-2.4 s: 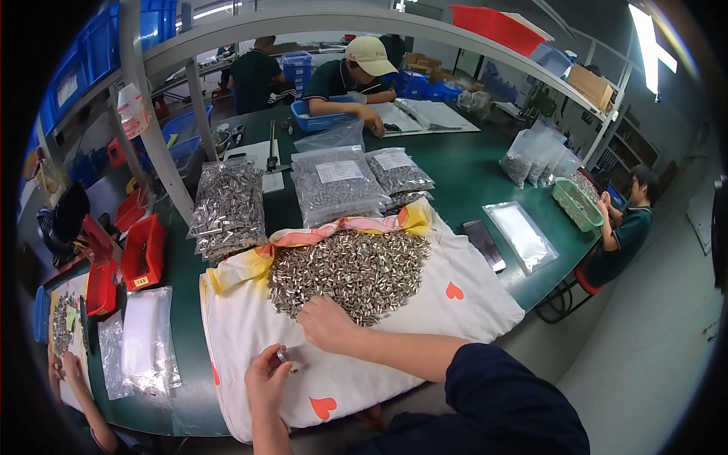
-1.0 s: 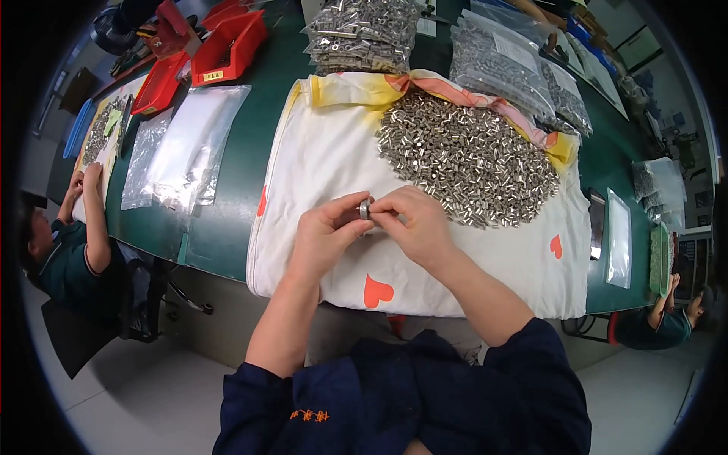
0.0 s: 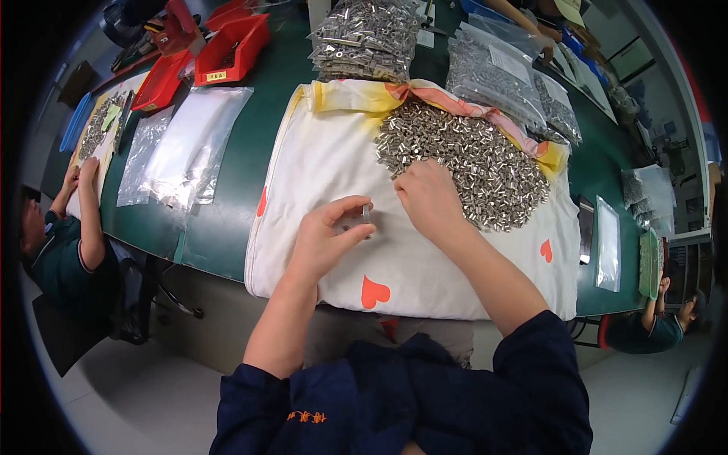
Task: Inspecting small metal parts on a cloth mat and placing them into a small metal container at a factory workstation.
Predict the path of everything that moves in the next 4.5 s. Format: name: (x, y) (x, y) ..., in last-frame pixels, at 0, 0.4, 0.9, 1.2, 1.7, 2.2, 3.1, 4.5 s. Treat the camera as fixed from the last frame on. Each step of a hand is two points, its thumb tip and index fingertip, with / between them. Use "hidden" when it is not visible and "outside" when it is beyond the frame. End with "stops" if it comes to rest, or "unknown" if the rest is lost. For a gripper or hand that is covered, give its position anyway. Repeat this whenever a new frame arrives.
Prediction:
right hand: (400, 191)/(401, 189) (375, 216)/(373, 209) (374, 218)/(375, 209) (411, 186)/(411, 180) (393, 202)/(391, 196) (373, 212)/(373, 205) (399, 182)/(399, 181) (375, 212)/(376, 206)

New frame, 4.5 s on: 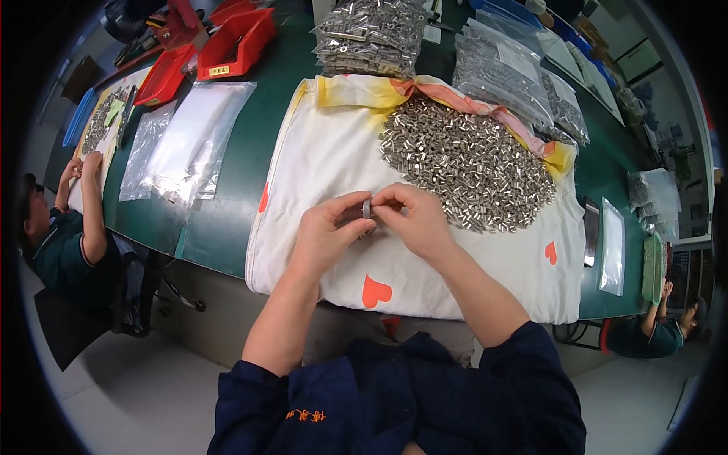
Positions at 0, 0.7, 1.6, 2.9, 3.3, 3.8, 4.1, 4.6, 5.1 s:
right hand: (378, 211)/(378, 204) (406, 188)/(407, 187) (376, 212)/(377, 204) (379, 213)/(380, 212) (378, 207)/(379, 198) (412, 181)/(413, 180) (397, 196)/(396, 193) (378, 213)/(375, 203) (375, 205)/(373, 198)

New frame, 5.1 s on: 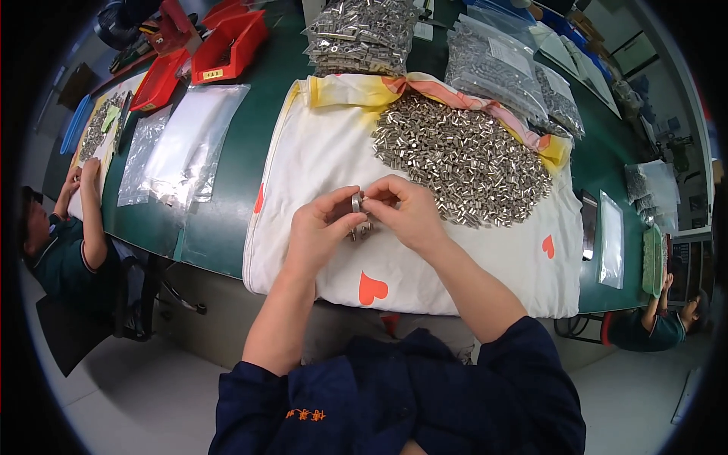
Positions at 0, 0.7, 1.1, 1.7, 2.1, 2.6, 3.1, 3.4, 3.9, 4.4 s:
small silver metal sleeve: hidden (400, 173) (369, 202) (365, 204) hidden hidden hidden hidden hidden hidden
small silver metal sleeve: hidden hidden hidden hidden hidden hidden (402, 190) (403, 197) (365, 202) (364, 203)
right hand: (369, 203)/(368, 195) (408, 186)/(405, 184) (373, 205)/(370, 194) (372, 210)/(375, 204) (411, 179)/(412, 169) (421, 205)/(414, 202) (410, 194)/(405, 188) (406, 196)/(404, 189) (369, 204)/(372, 197) (371, 207)/(372, 200)

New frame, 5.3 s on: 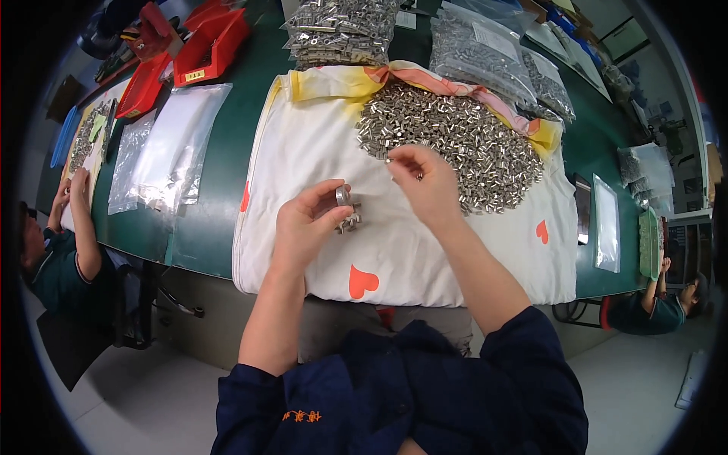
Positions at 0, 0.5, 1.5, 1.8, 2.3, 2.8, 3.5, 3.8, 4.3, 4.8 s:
silver metal ring gauge: (342, 196) (347, 198) (349, 200) (345, 201) (353, 208) (327, 221) (355, 181) (354, 182) (354, 187) (359, 198)
small silver metal sleeve: hidden hidden hidden hidden hidden (395, 158) (361, 181) (359, 182) (359, 187) hidden
left hand: (347, 208)/(340, 181) (349, 212)/(346, 185) (352, 214)/(348, 187) (350, 214)/(346, 188) (348, 225)/(348, 198) (331, 236)/(325, 205) (355, 196)/(357, 171) (355, 195)/(357, 170) (355, 202)/(357, 177) (361, 215)/(362, 191)
right hand: (391, 167)/(392, 161) (392, 187)/(395, 183) (360, 203)/(359, 194) (404, 160)/(405, 150) (389, 170)/(390, 165) (400, 165)/(403, 161) (368, 187)/(365, 179) (367, 188)/(366, 181) (363, 192)/(362, 182) (377, 153)/(378, 150)

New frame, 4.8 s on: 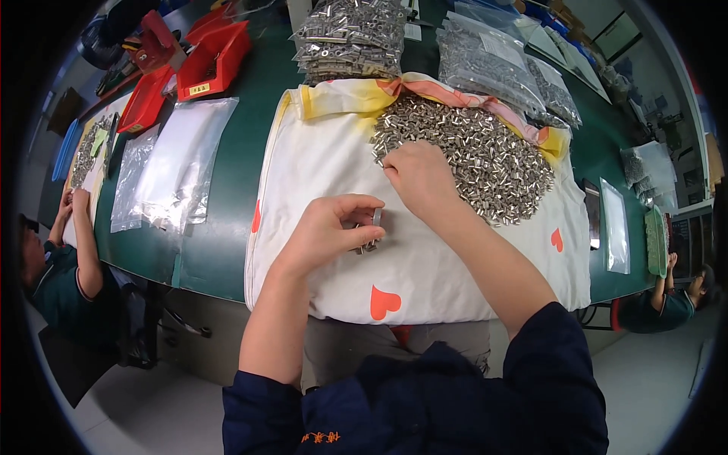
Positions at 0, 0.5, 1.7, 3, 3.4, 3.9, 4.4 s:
left hand: (379, 233)/(379, 209) (377, 228)/(377, 205) (371, 223)/(371, 197) (373, 217)/(372, 191) (370, 222)/(374, 194) (371, 224)/(371, 197) (376, 224)/(376, 200)
right hand: (392, 169)/(392, 166) (394, 188)/(396, 182) (411, 175)/(410, 170) (382, 206)/(382, 199) (380, 211)/(384, 202) (384, 207)/(384, 195) (387, 173)/(390, 170)

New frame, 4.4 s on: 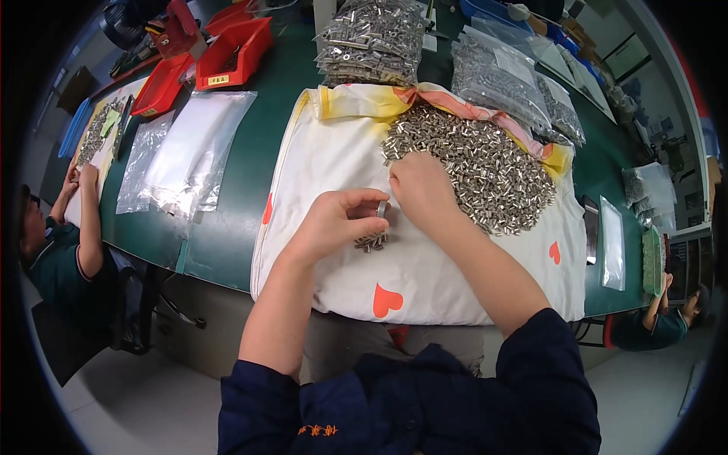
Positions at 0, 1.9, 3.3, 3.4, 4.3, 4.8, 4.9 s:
right hand: (396, 177)/(399, 174) (391, 205)/(391, 200) (415, 202)/(411, 200) (414, 204)/(409, 199) (387, 212)/(391, 205) (410, 187)/(407, 181) (409, 191)/(406, 186)

